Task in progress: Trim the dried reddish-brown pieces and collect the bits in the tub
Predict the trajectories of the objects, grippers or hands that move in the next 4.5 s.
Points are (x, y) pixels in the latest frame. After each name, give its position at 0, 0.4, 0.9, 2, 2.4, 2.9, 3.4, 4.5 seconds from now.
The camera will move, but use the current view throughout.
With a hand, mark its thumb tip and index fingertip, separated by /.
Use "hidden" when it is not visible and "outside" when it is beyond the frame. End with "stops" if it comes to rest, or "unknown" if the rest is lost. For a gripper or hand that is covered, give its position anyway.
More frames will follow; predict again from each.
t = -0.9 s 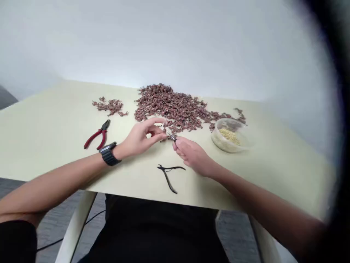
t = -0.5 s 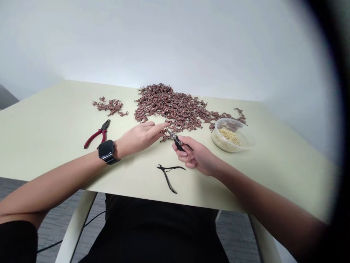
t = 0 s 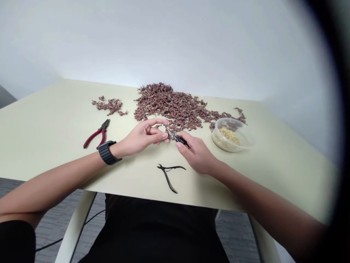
left hand: (168, 135)/(171, 125) (166, 136)/(168, 120) (164, 137)/(170, 120) (166, 134)/(172, 127) (166, 134)/(172, 127) (161, 137)/(169, 123) (167, 134)/(170, 122) (166, 137)/(169, 120)
right hand: (177, 144)/(178, 144) (176, 141)/(178, 150) (178, 136)/(179, 148) (178, 145)/(179, 143) (178, 145)/(179, 144) (177, 137)/(178, 151) (179, 141)/(182, 145) (178, 140)/(181, 150)

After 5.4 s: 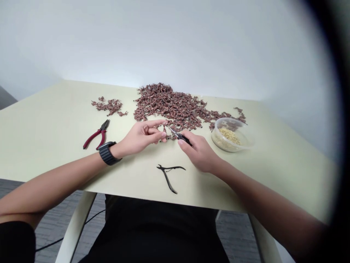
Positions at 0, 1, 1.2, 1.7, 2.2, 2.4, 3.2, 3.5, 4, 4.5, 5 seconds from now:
black-handled pliers with silver jaws: (181, 137) (178, 138) (176, 138) (184, 136) (187, 139) (185, 138) (189, 139) stops
small reddish-brown piece: hidden hidden hidden hidden hidden hidden (142, 119) (142, 119) (143, 115) (163, 131) (170, 140)
left hand: (167, 135)/(168, 122) (167, 136)/(170, 122) (166, 137)/(169, 120) (142, 118)/(144, 106) (148, 122)/(150, 121) (155, 130)/(155, 129) (141, 120)/(141, 120) (139, 122)/(142, 121) (143, 112)/(142, 116) (163, 132)/(162, 131) (174, 143)/(168, 150)
right hand: (178, 141)/(182, 146) (177, 143)/(179, 145) (178, 141)/(181, 149) (181, 140)/(189, 141) (183, 142)/(190, 138) (179, 142)/(186, 135) unknown

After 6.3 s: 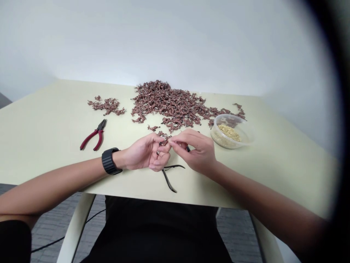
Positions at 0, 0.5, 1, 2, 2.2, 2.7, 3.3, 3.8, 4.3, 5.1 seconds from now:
left hand: (164, 140)/(159, 151) (166, 142)/(159, 153) (167, 144)/(162, 157) (170, 150)/(170, 148) (170, 148)/(171, 150) (168, 151)/(168, 144) (170, 150)/(168, 147) stops
right hand: (174, 144)/(170, 144) (175, 145)/(170, 145) (175, 146)/(170, 148) (170, 144)/(172, 146) (171, 144)/(172, 147) (168, 148)/(172, 150) (169, 147)/(171, 147) stops

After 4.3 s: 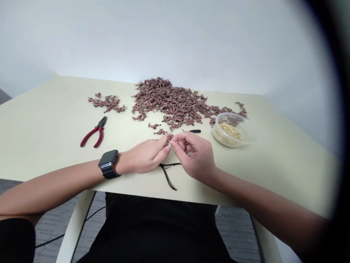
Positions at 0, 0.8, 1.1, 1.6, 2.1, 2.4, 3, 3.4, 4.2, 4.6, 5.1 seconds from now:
left hand: (172, 150)/(170, 147) (171, 149)/(169, 146) (172, 149)/(169, 146) (171, 146)/(168, 152) (172, 144)/(173, 156) (172, 147)/(171, 156) (170, 149)/(177, 135) (170, 154)/(181, 135) (172, 152)/(173, 149) (170, 148)/(179, 126) (173, 146)/(171, 152)

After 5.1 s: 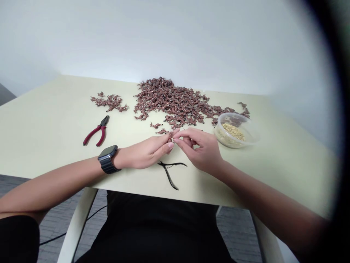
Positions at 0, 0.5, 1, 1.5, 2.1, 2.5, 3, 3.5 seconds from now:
left hand: (175, 145)/(173, 152) (173, 151)/(181, 132) (175, 145)/(170, 156) (173, 150)/(178, 136) (173, 150)/(178, 134) (175, 144)/(171, 157) (175, 146)/(179, 136) (176, 147)/(172, 154)
right hand: (178, 140)/(174, 141) (174, 144)/(183, 149) (175, 143)/(175, 143) (174, 144)/(181, 148) (173, 146)/(184, 150) (176, 144)/(175, 144) stops

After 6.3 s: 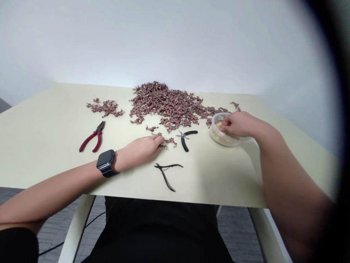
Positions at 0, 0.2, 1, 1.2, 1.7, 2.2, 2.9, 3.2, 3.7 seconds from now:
left hand: (162, 147)/(163, 147) (160, 148)/(162, 148) (163, 143)/(165, 145) (164, 145)/(165, 146) (164, 145)/(165, 147) (165, 146)/(164, 148) (165, 146)/(164, 149) (164, 146)/(164, 149) (169, 145)/(168, 147)

